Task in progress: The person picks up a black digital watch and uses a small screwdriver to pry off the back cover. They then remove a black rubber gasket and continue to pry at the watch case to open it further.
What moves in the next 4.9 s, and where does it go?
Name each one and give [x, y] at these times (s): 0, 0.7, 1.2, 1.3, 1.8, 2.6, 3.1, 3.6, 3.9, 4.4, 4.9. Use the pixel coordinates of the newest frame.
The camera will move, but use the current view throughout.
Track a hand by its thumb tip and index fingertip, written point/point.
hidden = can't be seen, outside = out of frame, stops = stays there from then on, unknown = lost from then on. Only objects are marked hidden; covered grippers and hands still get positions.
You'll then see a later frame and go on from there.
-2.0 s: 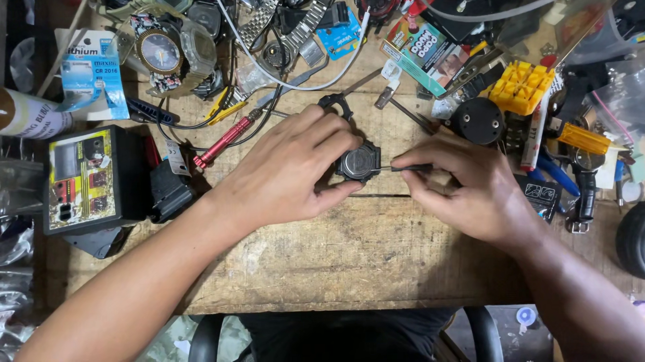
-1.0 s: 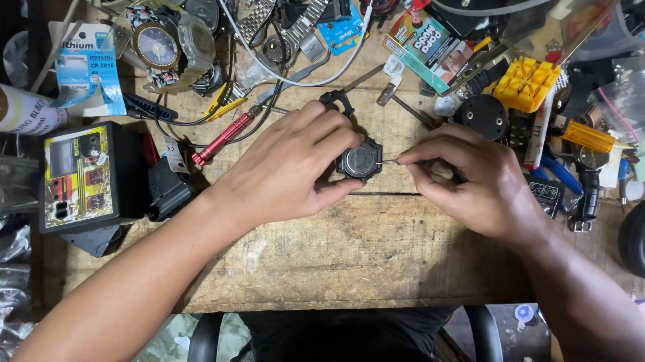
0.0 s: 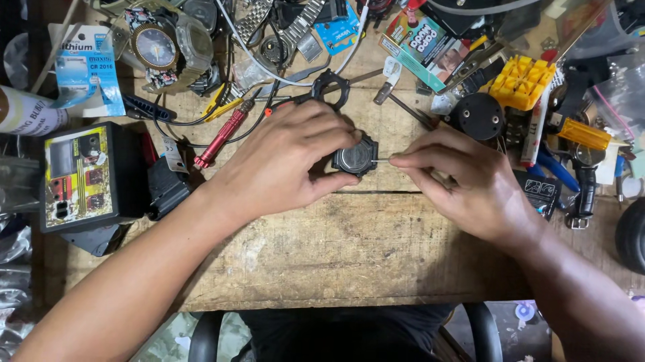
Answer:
black digital watch case: [356, 156] [356, 157] [360, 158] [360, 159] [360, 163] [347, 157] [343, 159] [350, 158] [348, 156] [352, 159] [356, 161]
round metal watch back cover: [355, 155] [355, 156] [360, 158] [360, 159] [360, 162] [346, 157] [342, 159] [349, 157] [347, 155] [352, 158] [356, 160]
left hand: [356, 184]/[352, 148] [357, 184]/[352, 152] [361, 187]/[359, 152] [360, 187]/[357, 151] [361, 191]/[367, 146] [376, 169]/[337, 137] [353, 183]/[343, 133] [374, 177]/[346, 129] [343, 182]/[355, 136] [354, 188]/[356, 138] [355, 191]/[358, 140]
right hand: [402, 172]/[393, 159] [406, 174]/[395, 159] [402, 172]/[395, 160] [397, 175]/[391, 160] [392, 172]/[386, 161] [399, 158]/[397, 152] [393, 169]/[392, 159] [392, 177]/[393, 167] [390, 173]/[390, 164] stops

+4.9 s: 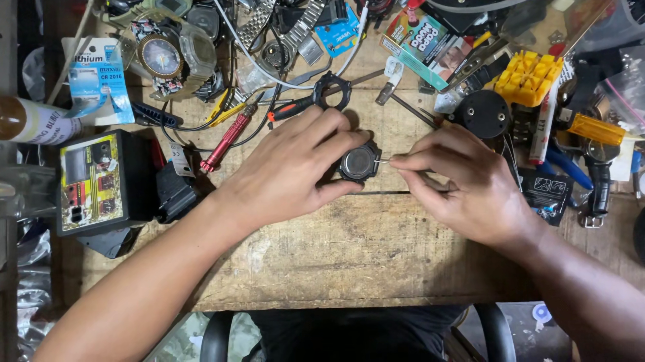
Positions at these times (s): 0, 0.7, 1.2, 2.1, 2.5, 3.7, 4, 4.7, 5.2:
left hand: [359, 191]/[360, 141] [358, 189]/[359, 141] [355, 188]/[369, 144] [358, 190]/[356, 152] [357, 191]/[356, 152] [355, 195]/[374, 161] stops
right hand: [398, 172]/[394, 165] [396, 171]/[391, 159] [399, 172]/[392, 165] [402, 165]/[393, 159] [403, 164]/[394, 157] [406, 160]/[390, 157] [401, 162]/[388, 158] [396, 172]/[385, 167] [402, 176]/[389, 165]

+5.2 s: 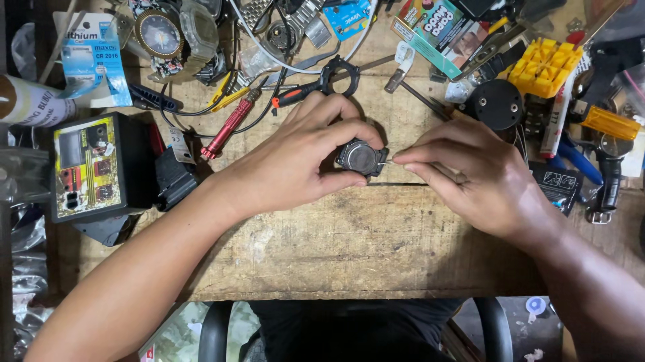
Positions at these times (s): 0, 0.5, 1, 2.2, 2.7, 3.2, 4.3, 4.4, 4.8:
black digital watch case: [362, 158] [361, 158] [361, 157] [360, 157] [359, 155] [360, 154] [336, 159] stops
small black screwdriver: [416, 162] [414, 164] [410, 169] [408, 172] [415, 158] [417, 154] [339, 180] [336, 180] [346, 166]
round metal watch back cover: [361, 158] [361, 157] [360, 157] [359, 156] [356, 153] [354, 152] [291, 121] [289, 120] hidden
left hand: [363, 188]/[378, 149] [362, 187]/[377, 148] [360, 188]/[377, 150] [361, 188]/[377, 149] [366, 180]/[371, 145] [358, 152]/[362, 140] [295, 118]/[289, 111] [296, 118]/[290, 109] [304, 124]/[309, 124]
right hand: [410, 167]/[398, 156] [407, 172]/[400, 161] [410, 174]/[394, 163] [405, 184]/[388, 163] [407, 165]/[400, 158] [409, 160]/[400, 149] [325, 189]/[321, 172] [318, 186]/[315, 173] [326, 176]/[327, 168]

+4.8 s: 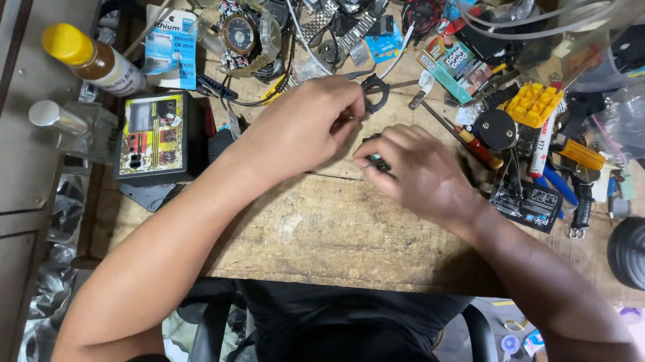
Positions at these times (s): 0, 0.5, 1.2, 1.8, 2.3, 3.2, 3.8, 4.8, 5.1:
small black screwdriver: [379, 164] [396, 133] [394, 137] [379, 133] [349, 164] [376, 151] [364, 155] [361, 149] [362, 130]
round metal watch back cover: hidden hidden hidden hidden [316, 159] [322, 155] [335, 149] stops
left hand: [351, 122]/[355, 122] [351, 133]/[354, 142] [342, 111]/[344, 109] [312, 119]/[320, 130] [297, 171]/[305, 140] [317, 149]/[319, 138] [327, 124]/[327, 131] [319, 126]/[312, 139] [310, 131]/[314, 143]
right hand: [359, 172]/[363, 163] [379, 136]/[383, 135] [375, 138]/[376, 134] [359, 140]/[359, 135] [327, 157]/[336, 152] [362, 153]/[358, 147] [344, 152]/[346, 145] [351, 141]/[338, 140] [335, 125]/[336, 117]

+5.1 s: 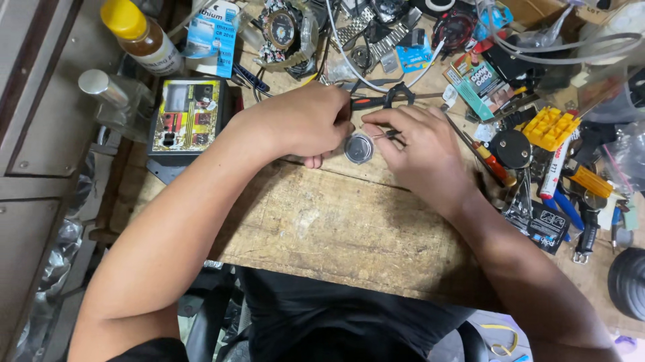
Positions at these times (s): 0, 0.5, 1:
small black screwdriver: [389, 135] [378, 131] [419, 139]
right hand: [363, 128]/[365, 120] [367, 133]/[368, 124] [393, 133]/[391, 130]

